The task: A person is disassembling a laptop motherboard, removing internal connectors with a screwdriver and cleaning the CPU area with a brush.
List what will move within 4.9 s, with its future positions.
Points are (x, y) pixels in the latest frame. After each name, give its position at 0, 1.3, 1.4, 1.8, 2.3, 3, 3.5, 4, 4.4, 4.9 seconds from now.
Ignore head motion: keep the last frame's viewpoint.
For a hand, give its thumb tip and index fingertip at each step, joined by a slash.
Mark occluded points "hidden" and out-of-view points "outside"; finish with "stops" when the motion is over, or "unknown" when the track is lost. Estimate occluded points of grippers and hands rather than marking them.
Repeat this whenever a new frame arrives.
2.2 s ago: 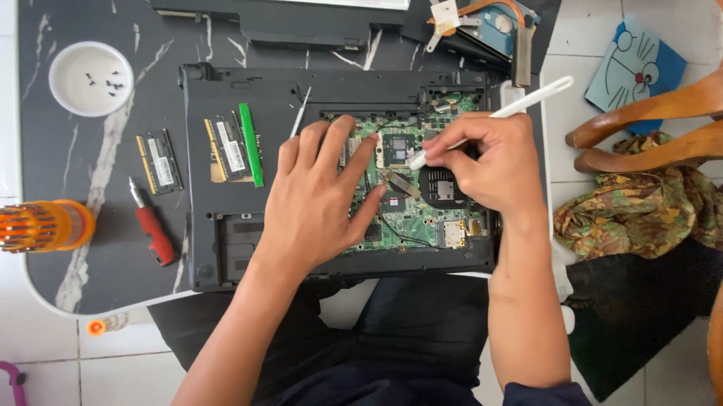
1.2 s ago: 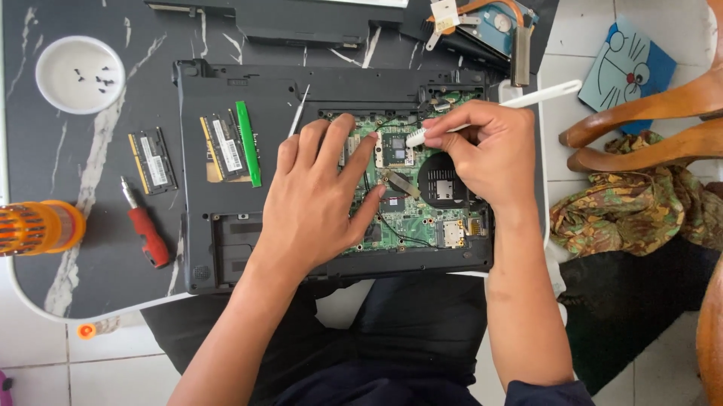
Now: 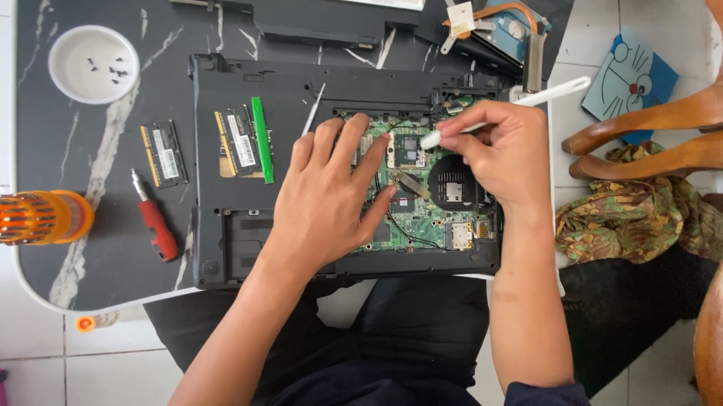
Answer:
right hand: (449, 143)/(449, 132) (446, 149)/(448, 138) (445, 140)/(446, 128) (441, 143)/(444, 132) (437, 127)/(438, 114) (432, 128)/(435, 121) (434, 131)/(430, 125) (443, 132)/(445, 122) (443, 131)/(442, 123) (443, 129)/(439, 123)

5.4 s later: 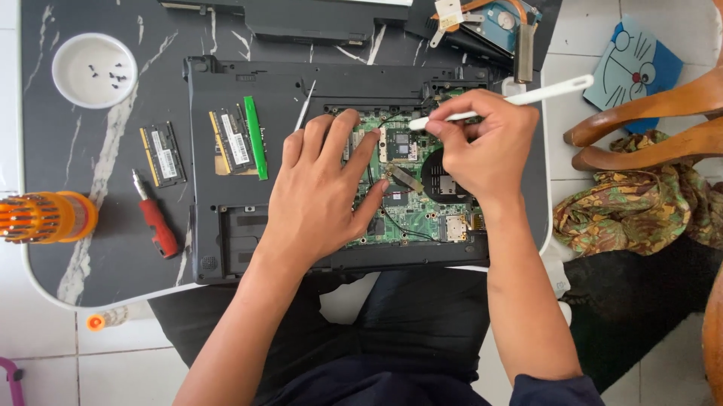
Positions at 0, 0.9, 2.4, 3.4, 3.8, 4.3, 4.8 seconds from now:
white toothbrush: (502, 103) (499, 103) (481, 104) (482, 107) (474, 104) (478, 98) (472, 101)
right hand: (435, 124)/(436, 116) (431, 123)/(434, 117) (414, 126)/(415, 119) (412, 129)/(416, 124) (410, 130)/(411, 125) (410, 120)/(415, 114) (406, 128)/(407, 123)

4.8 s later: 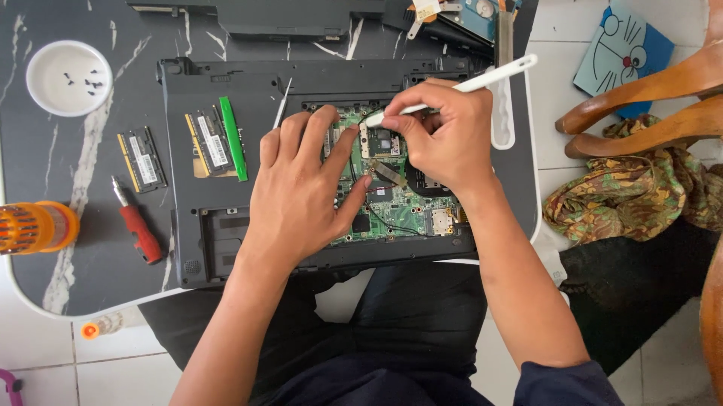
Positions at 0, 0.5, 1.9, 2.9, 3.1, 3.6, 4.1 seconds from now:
white toothbrush: (452, 91) (453, 92) (454, 106) (457, 95) (452, 96) (486, 81) (491, 83)
left hand: (365, 174)/(350, 128) (365, 175)/(349, 126) (375, 153)/(384, 144) (369, 177)/(348, 94) (371, 175)/(351, 97) (191, 148)/(196, 125) (240, 138)/(230, 142)
right hand: (388, 123)/(388, 117) (390, 126)/(390, 121) (396, 128)/(400, 126) (395, 122)/(393, 116) (398, 129)/(393, 127) (435, 107)/(437, 84) (454, 92)/(524, 24)

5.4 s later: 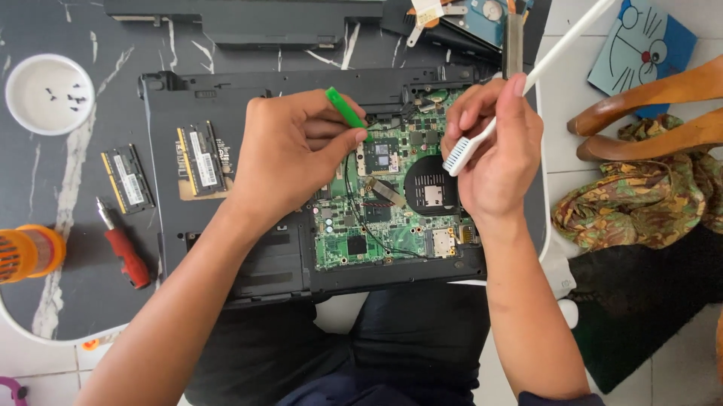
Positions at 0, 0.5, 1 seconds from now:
white toothbrush: (528, 82) (511, 80) (504, 85)
green plastic pry tool: (347, 111) (347, 121) (348, 127)
left hand: (357, 137)/(361, 120) (359, 144)/(363, 129) (360, 147)/(366, 134)
right hand: (522, 85)/(471, 123) (502, 84)/(461, 127) (495, 85)/(458, 127)

